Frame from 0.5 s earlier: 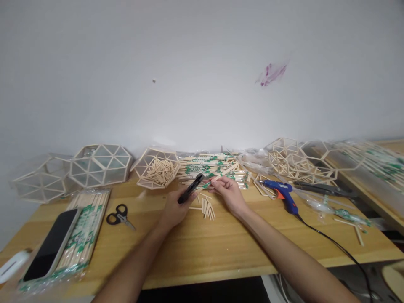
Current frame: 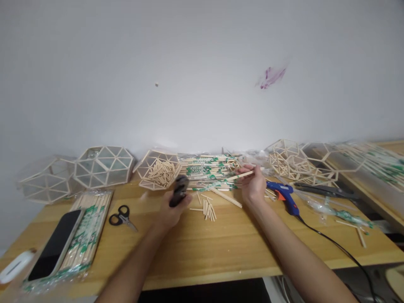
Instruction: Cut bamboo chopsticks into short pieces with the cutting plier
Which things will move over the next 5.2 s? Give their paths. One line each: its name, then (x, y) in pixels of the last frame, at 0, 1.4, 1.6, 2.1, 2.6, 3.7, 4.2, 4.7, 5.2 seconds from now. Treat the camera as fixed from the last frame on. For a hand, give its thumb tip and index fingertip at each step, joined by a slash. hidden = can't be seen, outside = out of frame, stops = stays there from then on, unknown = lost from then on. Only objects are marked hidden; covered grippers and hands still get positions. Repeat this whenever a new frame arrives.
black cutting plier: hidden (184, 183) (184, 182) (163, 173) (57, 133) (94, 144) (89, 143) (140, 161) (186, 178)
bamboo chopstick: (239, 176) (228, 199) (227, 199) (225, 202) (225, 202) (224, 202) (226, 206) (224, 206) (222, 205)
clear and green chopstick wrapper: (205, 185) (207, 189) (207, 188) (195, 184) (87, 154) (96, 153) (94, 154) (91, 152) (88, 149)
right hand: (257, 162)/(247, 165) (215, 183)/(215, 183) (215, 184)/(215, 181) (214, 185)/(210, 183) (223, 172)/(212, 183) (222, 172)/(212, 183) (214, 180)/(209, 186) (207, 187)/(207, 194) (212, 180)/(212, 193)

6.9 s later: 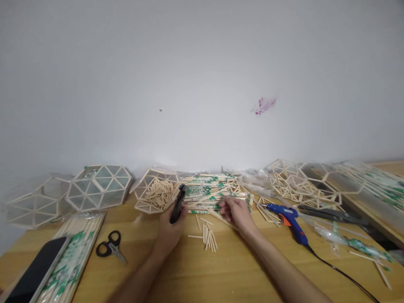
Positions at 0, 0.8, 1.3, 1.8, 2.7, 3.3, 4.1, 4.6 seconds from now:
black cutting plier: (178, 204) (190, 211) (197, 214) (193, 211) (194, 211) (195, 211) (200, 213) (200, 212)
bamboo chopstick: (211, 210) (218, 219) (222, 218) (227, 228) (205, 241) (218, 219) (220, 215) (220, 214)
left hand: (186, 208)/(186, 210) (192, 215)/(194, 208) (192, 221)/(197, 211) (194, 215)/(195, 210) unknown
right hand: (222, 193)/(222, 206) (212, 215)/(203, 207) (211, 212)/(205, 214) (214, 204)/(210, 211) (197, 236)/(199, 236) (210, 215)/(206, 210) (210, 213)/(211, 221) (210, 213)/(213, 222)

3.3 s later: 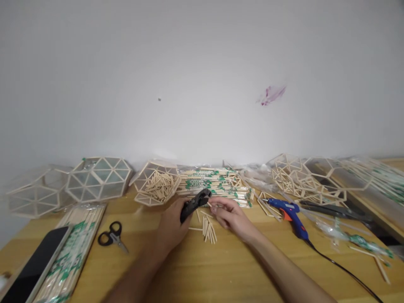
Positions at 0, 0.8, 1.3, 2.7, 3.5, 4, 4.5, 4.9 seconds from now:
left hand: (189, 211)/(192, 202) (193, 215)/(196, 206) (193, 214)/(196, 207) (192, 215)/(194, 210) (192, 216)/(191, 216) (191, 215)/(190, 215) (192, 217)/(194, 212) (191, 218)/(195, 211)
right hand: (210, 208)/(206, 203) (210, 206)/(211, 214) (210, 207)/(213, 215) (211, 208)/(215, 216) (211, 207)/(210, 216) (208, 208)/(211, 212) (209, 210)/(215, 216) (209, 211)/(215, 219)

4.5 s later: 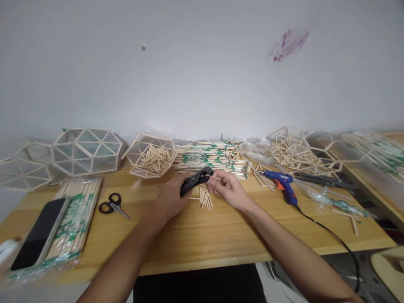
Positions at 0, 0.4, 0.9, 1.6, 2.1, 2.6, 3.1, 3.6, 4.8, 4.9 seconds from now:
black cutting plier: (196, 180) (196, 181) (197, 181) (196, 178) (196, 179) (197, 179) (192, 175) (191, 189) (56, 109) (59, 109)
bamboo chopstick: (216, 181) (218, 183) (214, 183) (214, 187) (211, 183) (209, 182) (217, 181) (221, 207) stops
left hand: (189, 188)/(191, 184) (189, 189)/(192, 183) (187, 189)/(189, 190) (184, 187)/(183, 184) (185, 187)/(184, 184) (186, 188)/(185, 185) (189, 184)/(188, 184) (197, 191)/(196, 186) (71, 127)/(62, 127) (80, 129)/(74, 127)
right hand: (206, 181)/(212, 187) (206, 182)/(212, 189) (206, 180)/(209, 190) (203, 191)/(206, 193) (204, 183)/(201, 179) (205, 183)/(202, 181) (210, 177)/(211, 180) (201, 186)/(202, 192) (199, 190)/(204, 190) (199, 189)/(203, 186)

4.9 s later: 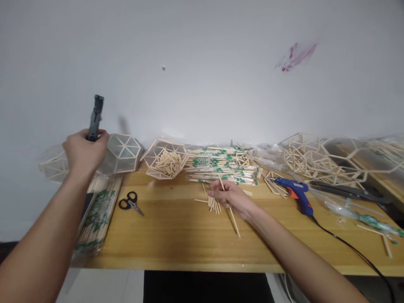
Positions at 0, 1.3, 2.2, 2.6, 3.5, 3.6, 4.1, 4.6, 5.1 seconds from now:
black cutting plier: (95, 119) (166, 161) (139, 157) (141, 156) (159, 161) (168, 164) (198, 177) (203, 180) (202, 182)
bamboo chopstick: (230, 208) (198, 172) (197, 182) (198, 183) (205, 182) (218, 173) (211, 168) (209, 170) (206, 171)
left hand: (109, 135)/(105, 133) (186, 170)/(184, 168) (163, 159)/(164, 164) (165, 159)/(166, 164) (180, 166)/(180, 171) (183, 168)/(183, 171) (196, 182)/(198, 173) (198, 187)/(201, 177) (196, 189)/(200, 182)
right hand: (208, 192)/(211, 189) (217, 175)/(218, 177) (211, 184)/(212, 196) (209, 187)/(209, 196) (213, 184)/(210, 192) (224, 173)/(216, 180) (223, 175)/(217, 179) (219, 177)/(218, 189) (219, 178)/(218, 192)

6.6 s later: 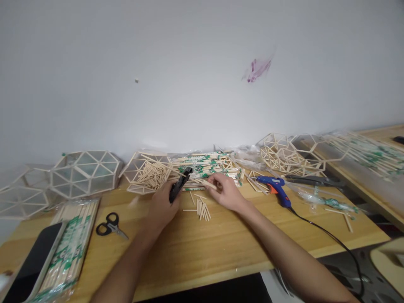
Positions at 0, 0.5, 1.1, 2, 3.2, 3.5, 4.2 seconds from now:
black cutting plier: (181, 183) (187, 190) (190, 192) (191, 193) (195, 201) stops
bamboo chopstick: (180, 173) (193, 179) (189, 176) (189, 179) (198, 180) stops
left hand: (180, 190)/(180, 188) (189, 193)/(184, 200) (191, 196)/(185, 201) (191, 199)/(186, 198) (197, 205)/(190, 206) (198, 206)/(190, 209) (198, 205)/(187, 211)
right hand: (205, 186)/(208, 187) (208, 181)/(205, 180) (197, 192)/(201, 192) (201, 195)/(204, 199) (201, 191)/(200, 194) stops

